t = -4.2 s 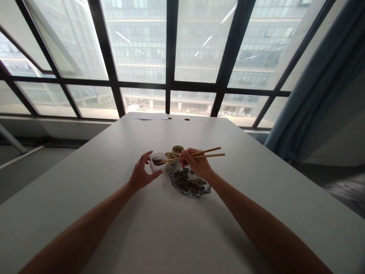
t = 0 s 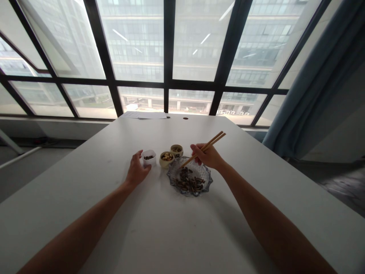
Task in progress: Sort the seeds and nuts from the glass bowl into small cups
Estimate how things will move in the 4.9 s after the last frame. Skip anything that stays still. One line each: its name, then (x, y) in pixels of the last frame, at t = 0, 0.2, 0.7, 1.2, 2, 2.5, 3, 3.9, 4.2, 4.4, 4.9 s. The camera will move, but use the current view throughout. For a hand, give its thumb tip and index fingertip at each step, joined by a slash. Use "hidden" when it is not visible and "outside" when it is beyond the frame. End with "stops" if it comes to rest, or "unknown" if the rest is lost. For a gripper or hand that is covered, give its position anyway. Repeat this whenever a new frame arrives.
pair of wooden chopsticks: (204, 149) (202, 153) (208, 153) (204, 152) (198, 157) (208, 148) (210, 147) (201, 151) (209, 146) (201, 152) (200, 156)
small translucent plastic cup: (149, 158) (148, 158) (148, 157) (149, 157) (149, 158) (151, 158) (153, 161) (157, 162) (153, 159) (151, 158) (150, 158)
left hand: (148, 165)/(142, 151) (148, 164)/(141, 151) (148, 165)/(142, 151) (148, 164)/(143, 152) (149, 165)/(144, 152) (153, 165)/(143, 151) (152, 166)/(151, 154) (159, 171)/(155, 159) (156, 167)/(150, 156) (154, 164)/(146, 154) (152, 165)/(144, 153)
right hand: (188, 148)/(193, 158) (189, 151)/(196, 160) (194, 149)/(201, 159) (190, 150)/(197, 159) (181, 158)/(189, 165) (201, 139)/(204, 149) (204, 137)/(206, 147) (196, 139)/(187, 154) (196, 139)/(199, 151) (190, 147)/(197, 155) (188, 150)/(196, 159)

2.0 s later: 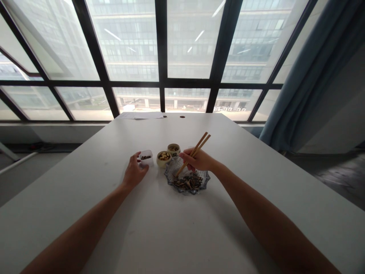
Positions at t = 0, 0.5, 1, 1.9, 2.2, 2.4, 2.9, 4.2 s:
pair of wooden chopsticks: (193, 155) (204, 145) (206, 144) (196, 149) (204, 143) (197, 150) (196, 154) (196, 157)
small translucent plastic cup: (146, 158) (148, 158) (150, 161) (154, 162) (150, 159) stops
left hand: (146, 165)/(140, 152) (150, 165)/(140, 151) (149, 166)/(148, 154) (156, 171)/(151, 159) (153, 167)/(147, 157) (151, 164)/(143, 155) stops
right hand: (177, 156)/(186, 163) (197, 137)/(200, 146) (199, 135)/(202, 145) (190, 137)/(182, 153) (190, 137)/(194, 149) (185, 145)/(193, 153) (184, 149)/(192, 157) (181, 160)/(194, 163)

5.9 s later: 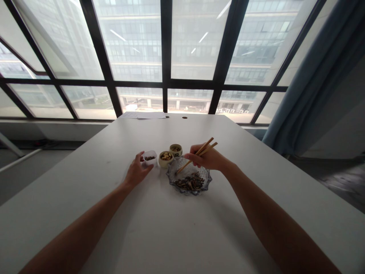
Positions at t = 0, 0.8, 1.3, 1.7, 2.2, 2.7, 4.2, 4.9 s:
pair of wooden chopsticks: (197, 156) (197, 156) (196, 155) (193, 157) (222, 151) (225, 155) (227, 162) (222, 169)
right hand: (183, 157)/(193, 161) (184, 155)/(194, 160) (184, 155)/(193, 159) (182, 155)/(191, 161) (223, 137)/(219, 148) (226, 147)/(221, 154) (219, 151)/(218, 165) (208, 162)/(215, 173)

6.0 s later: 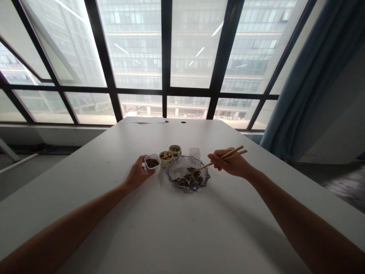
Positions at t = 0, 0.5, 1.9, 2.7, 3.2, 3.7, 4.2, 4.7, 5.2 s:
pair of wooden chopsticks: (220, 160) (221, 153) (214, 155) (212, 154) (212, 153) (212, 151) (211, 151) (173, 149) (203, 146)
scalloped glass bowl: (188, 174) (188, 174) (188, 174) (187, 174) (178, 171) stops
left hand: (154, 169)/(150, 157) (154, 169)/(150, 156) (151, 166)/(143, 153) (174, 189)/(170, 178) (164, 180)/(160, 169) (150, 164)/(143, 150) stops
right hand: (208, 156)/(215, 167) (220, 139)/(220, 151) (203, 149)/(208, 160) (204, 148)/(208, 157) (206, 144)/(206, 154) (210, 141)/(208, 151) (211, 140)/(209, 150) (170, 140)/(170, 150) (197, 135)/(198, 149)

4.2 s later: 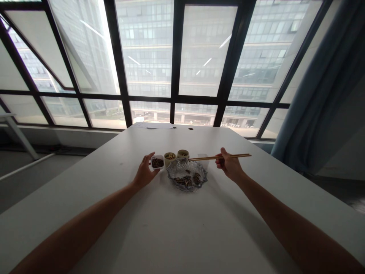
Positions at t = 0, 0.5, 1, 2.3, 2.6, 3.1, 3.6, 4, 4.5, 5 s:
pair of wooden chopsticks: (220, 158) (183, 154) (212, 152) (226, 144) (226, 146) (231, 145) (239, 141) (228, 146) (227, 147) (220, 152)
left hand: (158, 168)/(154, 153) (159, 169)/(155, 154) (158, 167)/(153, 155) (160, 169)/(161, 166) (169, 163)/(169, 159) (206, 164)/(205, 149) (202, 160)/(207, 143) (202, 160)/(203, 144) (198, 160)/(200, 149) (180, 166)/(182, 160)
right hand: (219, 146)/(217, 156) (181, 145)/(180, 155) (207, 141)/(207, 155) (221, 134)/(219, 146) (220, 135)/(222, 148) (226, 135)/(227, 147) (234, 130)/(229, 142) (220, 140)/(221, 149) (220, 140)/(222, 150) (212, 145)/(214, 157)

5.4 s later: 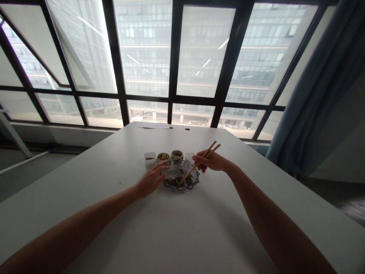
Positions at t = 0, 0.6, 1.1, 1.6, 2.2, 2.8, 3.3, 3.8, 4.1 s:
pair of wooden chopsticks: (200, 163) (192, 163) (199, 153) (210, 146) (178, 166) (194, 157) (190, 160) (190, 161) (194, 159)
left hand: (165, 175)/(169, 169) (165, 175)/(170, 169) (156, 165)/(156, 158) (150, 164)/(148, 161) (155, 166)/(150, 153) (150, 164)/(145, 154) (149, 165)/(143, 153) (152, 167)/(145, 156) (152, 167)/(145, 156)
right hand: (191, 158)/(196, 166) (182, 161)/(188, 167) (194, 144)/(195, 155) (209, 133)/(206, 145) (172, 163)/(173, 167) (186, 149)/(188, 161) (184, 153)/(185, 163) (183, 155)/(185, 164) (189, 150)/(190, 161)

